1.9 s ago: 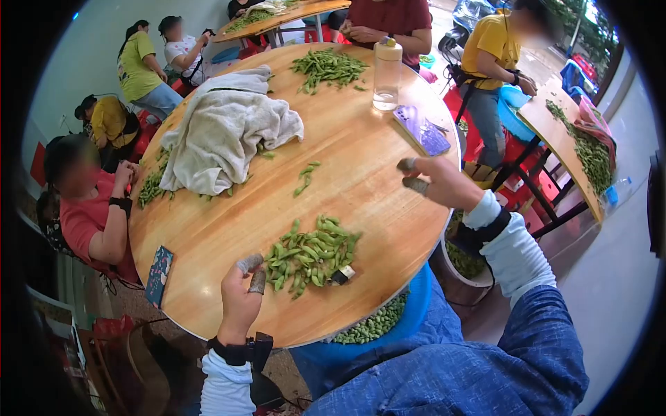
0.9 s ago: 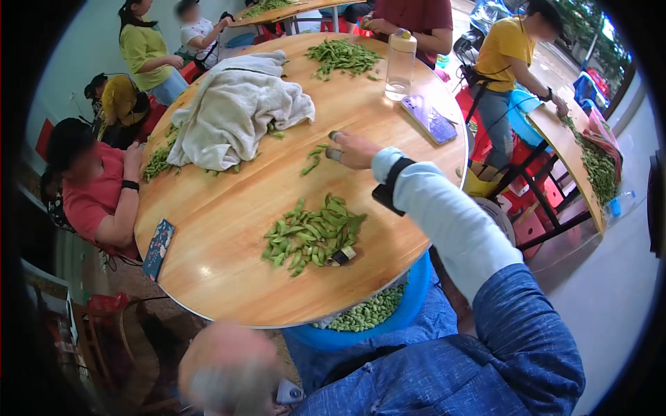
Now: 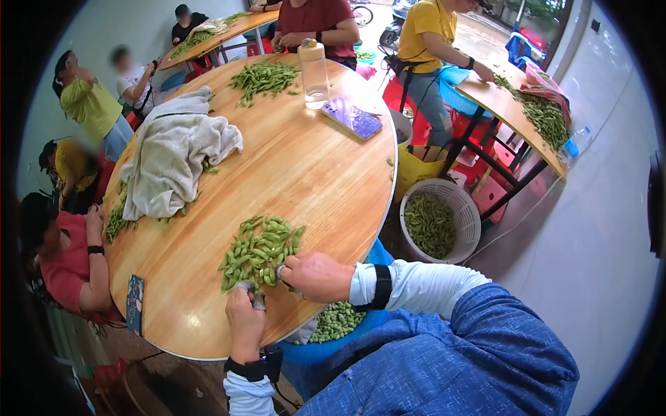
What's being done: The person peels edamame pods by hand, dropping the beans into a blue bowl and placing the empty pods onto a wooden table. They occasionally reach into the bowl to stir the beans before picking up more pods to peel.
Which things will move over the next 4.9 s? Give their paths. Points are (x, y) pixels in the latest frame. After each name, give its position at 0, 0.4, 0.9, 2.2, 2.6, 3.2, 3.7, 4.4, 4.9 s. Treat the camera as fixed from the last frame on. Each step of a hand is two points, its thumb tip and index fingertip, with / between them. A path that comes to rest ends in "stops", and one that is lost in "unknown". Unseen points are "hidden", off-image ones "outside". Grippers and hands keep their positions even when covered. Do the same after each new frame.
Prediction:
green edamame pod: hidden (252, 299) hidden (268, 285) (277, 289) (287, 302) (286, 295) (293, 295) (297, 297)
left hand: (260, 297)/(252, 288) (254, 298)/(244, 288) (261, 296)/(254, 288) (258, 290)/(264, 284) (264, 291)/(287, 297) (292, 315)/(285, 307) (290, 313)/(285, 305) (288, 314)/(285, 309) (293, 317)/(289, 312)
right hand: (300, 285)/(290, 275) (284, 294)/(279, 285) (302, 258)/(298, 265) (293, 288)/(282, 280) (296, 282)/(283, 273) (292, 300)/(286, 300) (291, 299)/(284, 294) (296, 293)/(293, 298) (302, 296)/(298, 301)

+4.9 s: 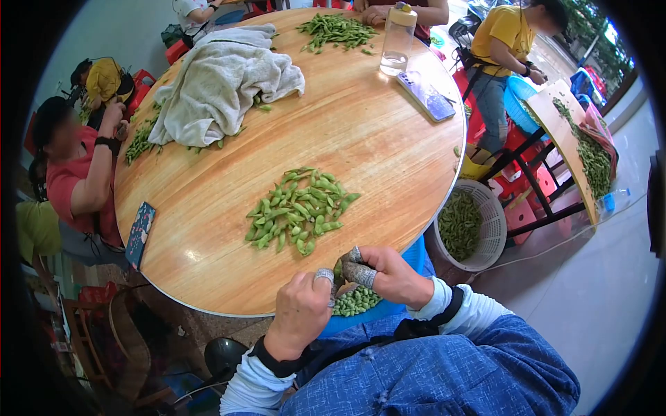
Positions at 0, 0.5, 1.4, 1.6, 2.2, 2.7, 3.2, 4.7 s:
green edamame pod: hidden hidden hidden hidden hidden (313, 248) (329, 262) (335, 264)
left hand: (326, 291)/(324, 285) (329, 280)/(333, 285) (333, 300)/(342, 291) (351, 309)/(361, 294) (328, 229)/(326, 227) (304, 244)/(308, 238) (314, 257)/(313, 251) (336, 276)/(326, 272)
right hand: (346, 271)/(339, 275) (349, 278)/(338, 276) (360, 300)/(354, 291) (386, 293)/(381, 285) (420, 244)/(419, 236) (345, 253)/(333, 239) (345, 257)/(335, 261) (347, 257)/(342, 264)

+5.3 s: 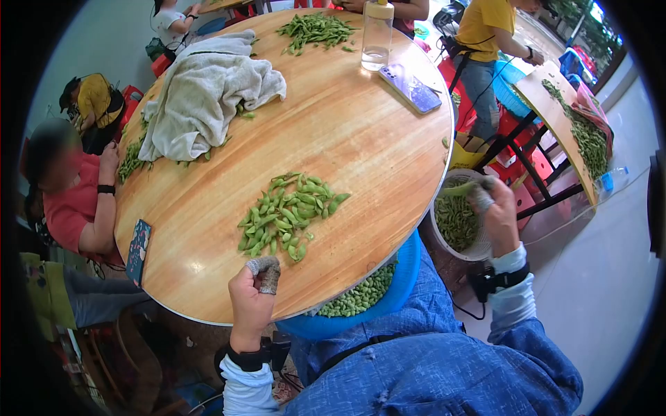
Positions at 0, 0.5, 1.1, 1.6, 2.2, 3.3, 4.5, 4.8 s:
green edamame pod: hidden hidden hidden hidden hidden hidden (345, 252) (339, 267)
left hand: (277, 268)/(276, 260) (307, 229)/(304, 226) (302, 225)/(302, 223) (304, 230)/(300, 232) (294, 223)/(294, 214) (352, 276)/(341, 222) (332, 256)/(330, 243) (327, 274)/(314, 251)
right hand: (471, 190)/(467, 186) (499, 209)/(498, 201) (464, 195)/(462, 197) outside outside (390, 329)/(305, 286) (357, 251)/(339, 241) (351, 266)/(335, 261)

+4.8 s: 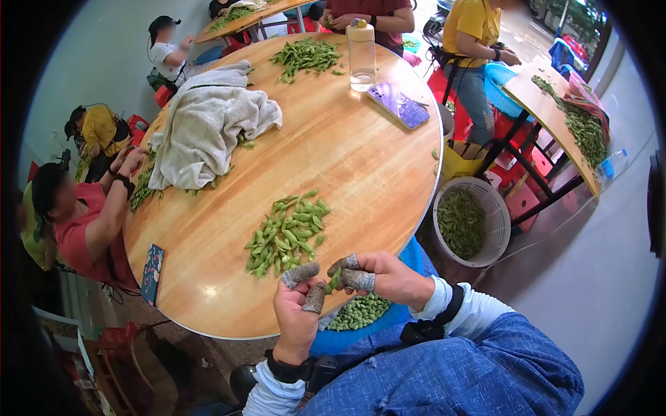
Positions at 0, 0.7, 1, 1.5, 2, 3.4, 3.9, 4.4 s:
green edamame pod: (334, 279) (334, 279) (331, 279) (325, 277) (318, 282) (321, 276) (306, 280) (308, 279)
left hand: (324, 286)/(312, 266) (333, 287)/(312, 260) (331, 287)/(311, 262) (333, 289)/(318, 276) (313, 286)/(320, 291) (321, 288)/(315, 280) (314, 291)/(317, 280) (314, 286)/(311, 273)
right hand: (344, 277)/(331, 274) (344, 281)/(340, 285) (339, 280)/(334, 284) (334, 277)/(329, 281) (328, 285)/(325, 281) (327, 283)/(324, 284) (330, 296)/(323, 289) (324, 281)/(321, 278)

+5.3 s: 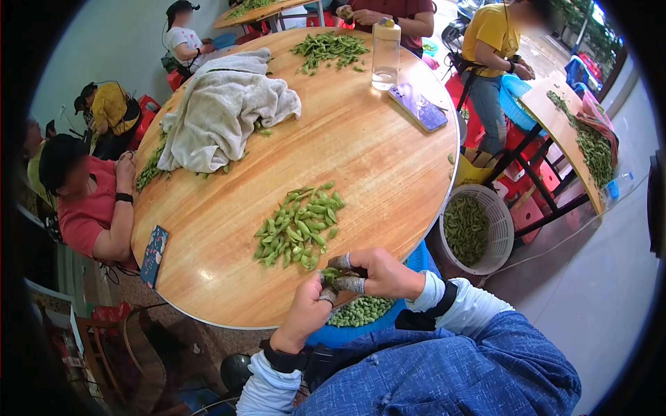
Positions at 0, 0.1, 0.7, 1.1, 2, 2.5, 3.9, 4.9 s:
green edamame pod: (331, 275) (334, 278) (460, 210) hidden hidden hidden hidden hidden
green edamame pod: hidden hidden hidden hidden (334, 264) (334, 267) (333, 271) (344, 284)
left hand: (335, 290)/(345, 276) (337, 293)/(348, 278) (324, 244)/(318, 244) (316, 252)/(314, 252) (332, 273)/(330, 263) (326, 276)/(324, 269) (330, 280)/(331, 274) (338, 281)/(341, 277)
right hand: (340, 280)/(335, 271) (345, 282)/(338, 273) (467, 206)/(461, 207) (370, 244)/(364, 233) (340, 263)/(334, 261) (342, 265)/(334, 258) (342, 276)/(338, 275) (369, 289)/(358, 282)

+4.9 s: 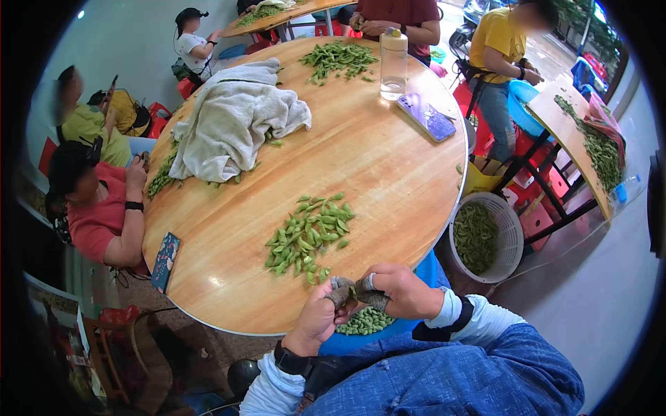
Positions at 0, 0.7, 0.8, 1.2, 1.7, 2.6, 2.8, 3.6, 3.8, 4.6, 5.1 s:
green edamame pod: (353, 293) (447, 228) (457, 219) hidden hidden hidden hidden hidden hidden hidden hidden
green edamame pod: hidden hidden hidden hidden (348, 272) (347, 280) (349, 281) (355, 282) (354, 284) (349, 301) (353, 298)
left hand: (346, 291)/(350, 286) (348, 295)/(358, 286) (342, 286)/(347, 276) (333, 241)/(330, 239) (344, 273)/(342, 261) (351, 289)/(341, 285) (350, 291)/(342, 286) (346, 297)/(344, 296) (348, 297)/(343, 295) (342, 299)/(347, 295) (350, 299)/(351, 294)
right hand: (377, 298)/(367, 291) (417, 261)/(411, 252) (461, 225)/(460, 216) (429, 243)/(427, 230) (353, 281)/(343, 267) (360, 283)/(353, 282) (358, 284)/(351, 284) (361, 280)/(358, 283) (359, 284)/(354, 287) (373, 310)/(362, 303) (368, 304)/(362, 297)

